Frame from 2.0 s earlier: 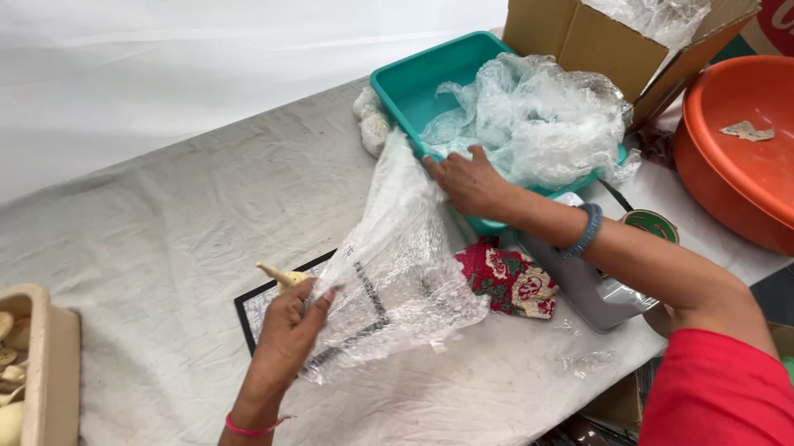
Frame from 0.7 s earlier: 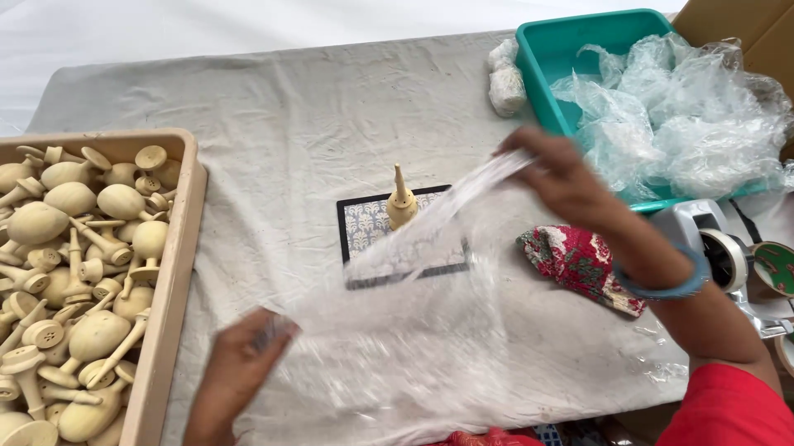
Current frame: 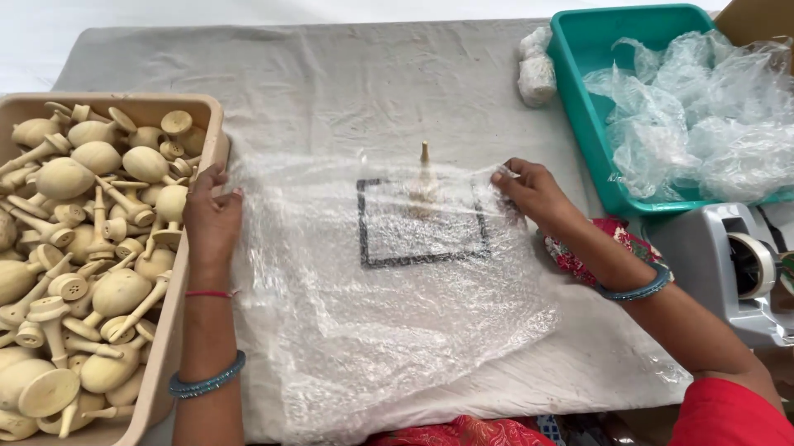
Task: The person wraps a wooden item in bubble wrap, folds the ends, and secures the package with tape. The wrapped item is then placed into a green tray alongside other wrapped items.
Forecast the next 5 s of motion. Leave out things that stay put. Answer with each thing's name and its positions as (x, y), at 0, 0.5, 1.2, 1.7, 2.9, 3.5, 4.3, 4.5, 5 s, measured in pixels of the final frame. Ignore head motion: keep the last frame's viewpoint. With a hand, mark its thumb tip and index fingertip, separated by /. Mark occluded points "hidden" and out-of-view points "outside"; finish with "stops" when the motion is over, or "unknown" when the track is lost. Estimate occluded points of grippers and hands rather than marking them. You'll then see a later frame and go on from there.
clear bubble wrap sheet: (387, 287) (416, 299) (409, 288) (409, 288) (406, 262) stops
turned wooden piece with long spout: (423, 190) (423, 190) (481, 140) (509, 145) stops
left hand: (237, 189)/(222, 165) (427, 320)/(414, 253) (406, 287)/(389, 228) (414, 257)/(399, 202) (389, 233)/(379, 194) (418, 307)/(408, 241) (413, 324)/(405, 243) stops
right hand: (494, 177)/(496, 186) (515, 194)/(505, 164) (482, 122)/(483, 121) (525, 144)/(545, 125) (436, 222)/(432, 183) (435, 261)/(421, 219) (479, 340)/(459, 278) (449, 267)/(439, 215) (430, 209)/(434, 173)

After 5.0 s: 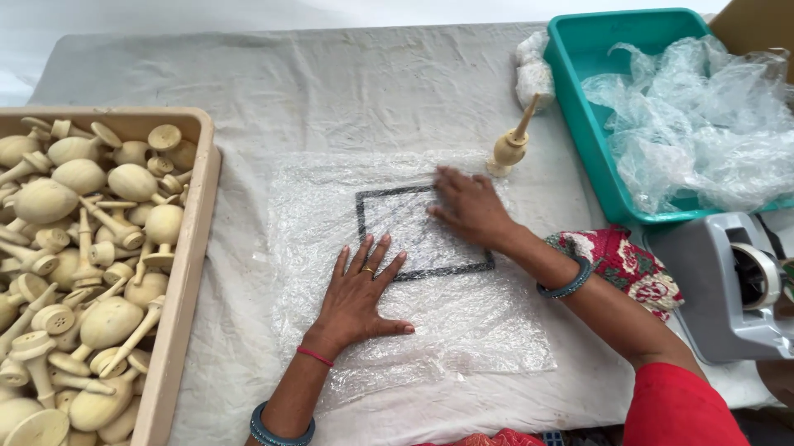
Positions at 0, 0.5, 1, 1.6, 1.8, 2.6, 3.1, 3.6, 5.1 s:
clear bubble wrap sheet: (404, 270) (404, 267) (400, 301) (394, 312) (393, 318) (402, 314) stops
turned wooden piece with long spout: (511, 146) (511, 146) (511, 146) (511, 146) (511, 146) (511, 146) (511, 146) (460, 189) (351, 273)
left hand: (415, 336)/(403, 253) (415, 337)/(404, 255) (409, 308)/(394, 249) (347, 380)/(337, 341) (399, 315)/(382, 271) (324, 291)/(291, 255) (445, 339)/(431, 281) (447, 337)/(436, 278) (426, 338)/(418, 308)
right hand: (427, 215)/(430, 177) (406, 175)/(405, 141) (426, 260)/(409, 249) (452, 341)/(419, 328) (450, 378)/(422, 344) (457, 333)/(441, 265) (503, 192)/(524, 161) (461, 216)/(463, 179) (362, 293)/(355, 253)

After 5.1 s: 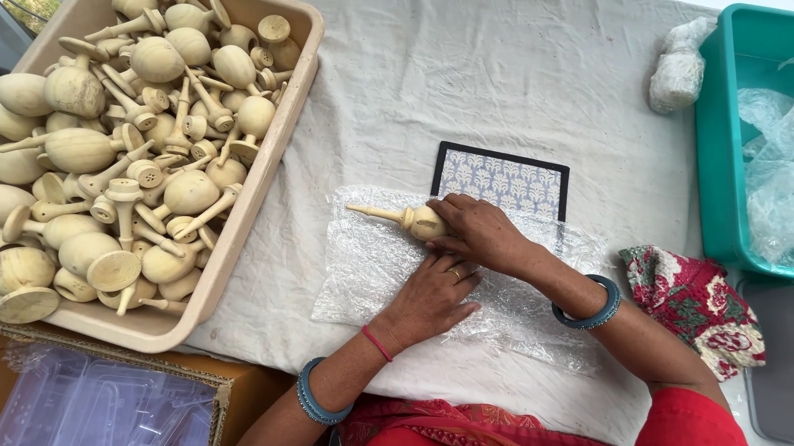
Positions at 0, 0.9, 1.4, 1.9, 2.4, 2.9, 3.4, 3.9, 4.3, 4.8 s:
clear bubble wrap sheet: (462, 275) (462, 275) (462, 275) (462, 275) (464, 266) (474, 263) (479, 260) (482, 268) (474, 265) (495, 193)
turned wooden piece with long spout: (424, 223) (450, 234) (472, 240) (475, 242) (479, 231) (479, 240) (489, 235) (494, 244) (489, 238) (511, 164)
left hand: (477, 309)/(476, 279) (463, 304)/(464, 282) (462, 303)/(458, 267) (466, 300)/(475, 244) (473, 295)/(479, 235) (462, 277)/(478, 242) (466, 248)/(479, 237) (467, 262)/(467, 265) (463, 250)/(465, 253) (482, 180)/(488, 178)
right hand: (427, 246)/(431, 205) (460, 256)/(455, 214) (485, 264)/(474, 220) (490, 253)/(483, 210) (484, 216)/(484, 211) (487, 254)/(483, 229) (504, 266)/(499, 248) (529, 277)/(531, 265) (502, 267)/(507, 229) (527, 178)/(521, 152)

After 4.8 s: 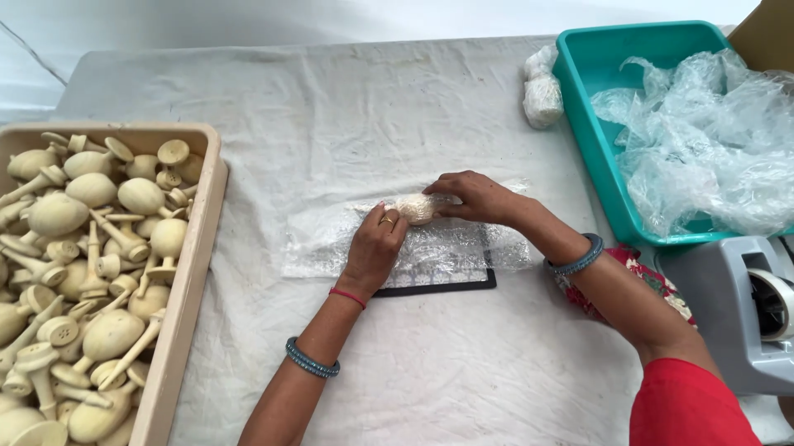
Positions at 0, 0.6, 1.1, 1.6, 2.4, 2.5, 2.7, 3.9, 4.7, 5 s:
clear bubble wrap sheet: (412, 235) (410, 236) (416, 236) (415, 237) (414, 227) (414, 226) (414, 228) (403, 233) (375, 243) (356, 232)
turned wooden piece with long spout: (414, 208) (421, 214) (433, 213) (434, 215) (423, 214) (423, 213) (423, 217) (412, 235) (390, 255) (368, 244)
left hand: (396, 227)/(401, 224) (426, 228)/(426, 192) (425, 233)/(424, 198) (424, 234)/(427, 201) (399, 219)/(414, 202) (398, 218)/(412, 203) (402, 222)/(412, 209) (393, 249)/(399, 244) (412, 280)/(401, 249) (379, 260)/(380, 229)
right hand: (437, 214)/(426, 192) (441, 224)/(432, 203) (470, 227)/(455, 189) (454, 223)/(445, 186) (438, 230)/(431, 199) (438, 230)/(429, 200) (440, 238)/(430, 206) (423, 249)/(416, 218) (407, 275)/(405, 229) (394, 287)/(399, 242)

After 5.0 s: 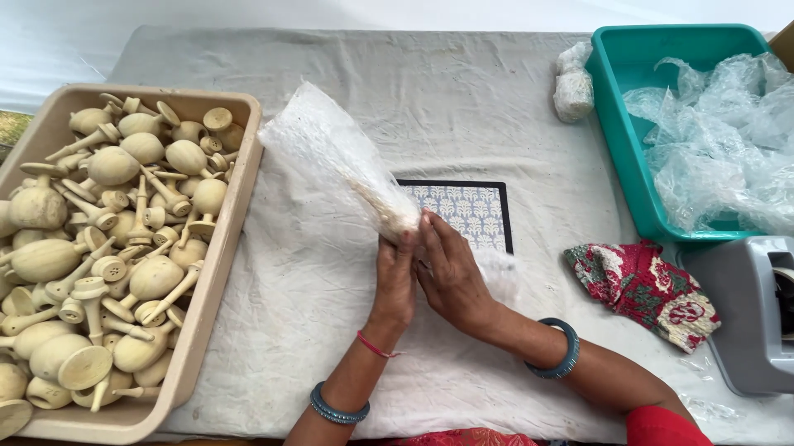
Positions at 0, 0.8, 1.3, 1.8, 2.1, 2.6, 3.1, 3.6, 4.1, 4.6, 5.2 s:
clear bubble wrap sheet: (385, 208) (391, 194) (411, 180) (400, 203) (429, 212) (435, 227) (437, 231) (434, 245) (431, 253) (427, 254) (438, 259)
turned wooden piece with long spout: (396, 219) (399, 208) (416, 197) (401, 211) (426, 219) (432, 228) (433, 232) (432, 236) (425, 238) (422, 237) (434, 241)
left hand: (405, 234)/(407, 209) (393, 226)/(400, 195) (403, 216)/(395, 197) (418, 220)/(411, 204) (444, 239)/(436, 217) (449, 252)/(442, 226) (449, 255)/(446, 231) (448, 254)/(444, 226) (445, 251)/(435, 219) (439, 251)/(431, 219) (458, 259)/(436, 229)
right hand: (418, 262)/(426, 215) (433, 268)/(439, 212) (425, 241)/(439, 195) (433, 246)/(436, 207) (427, 210)/(438, 154) (439, 184)/(436, 160) (448, 188)/(441, 150) (474, 195)/(452, 158) (467, 229)/(447, 203) (450, 243)/(441, 227) (435, 220)/(447, 178)

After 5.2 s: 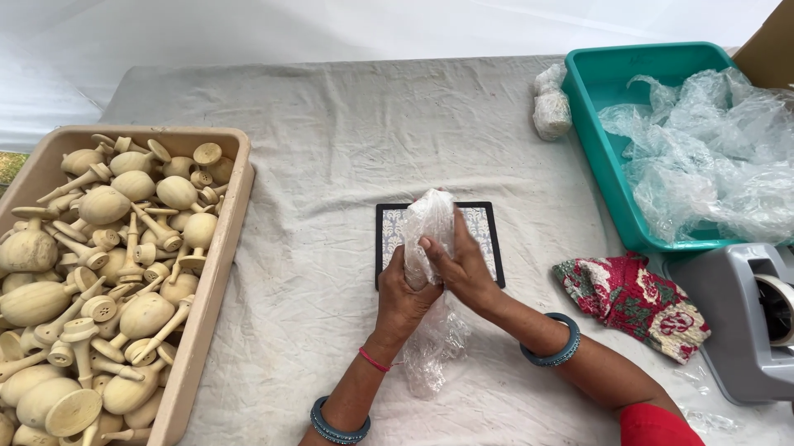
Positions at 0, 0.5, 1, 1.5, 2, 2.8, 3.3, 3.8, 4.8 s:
clear bubble wrap sheet: (429, 278) (435, 281) (425, 285) (418, 280) (421, 289) (423, 286) (415, 287) stops
turned wooden piece with long spout: (424, 260) (432, 264) (422, 268) (415, 265) (420, 277) (423, 273) (414, 276) stops
left hand: (449, 277)/(426, 248) (432, 276)/(436, 244) (393, 258)/(411, 241) (393, 249)/(407, 261) (395, 251)/(429, 254) (423, 261)/(420, 242) (423, 264)/(414, 247) (420, 260)/(416, 251) (417, 256)/(417, 244)
right hand: (424, 239)/(434, 199) (415, 253)/(404, 242) (416, 261)/(416, 220) (429, 248)/(432, 233) (429, 256)/(420, 228) (430, 246)/(425, 238) (430, 253)/(420, 248) (425, 254)/(416, 249) (425, 254)/(425, 253)

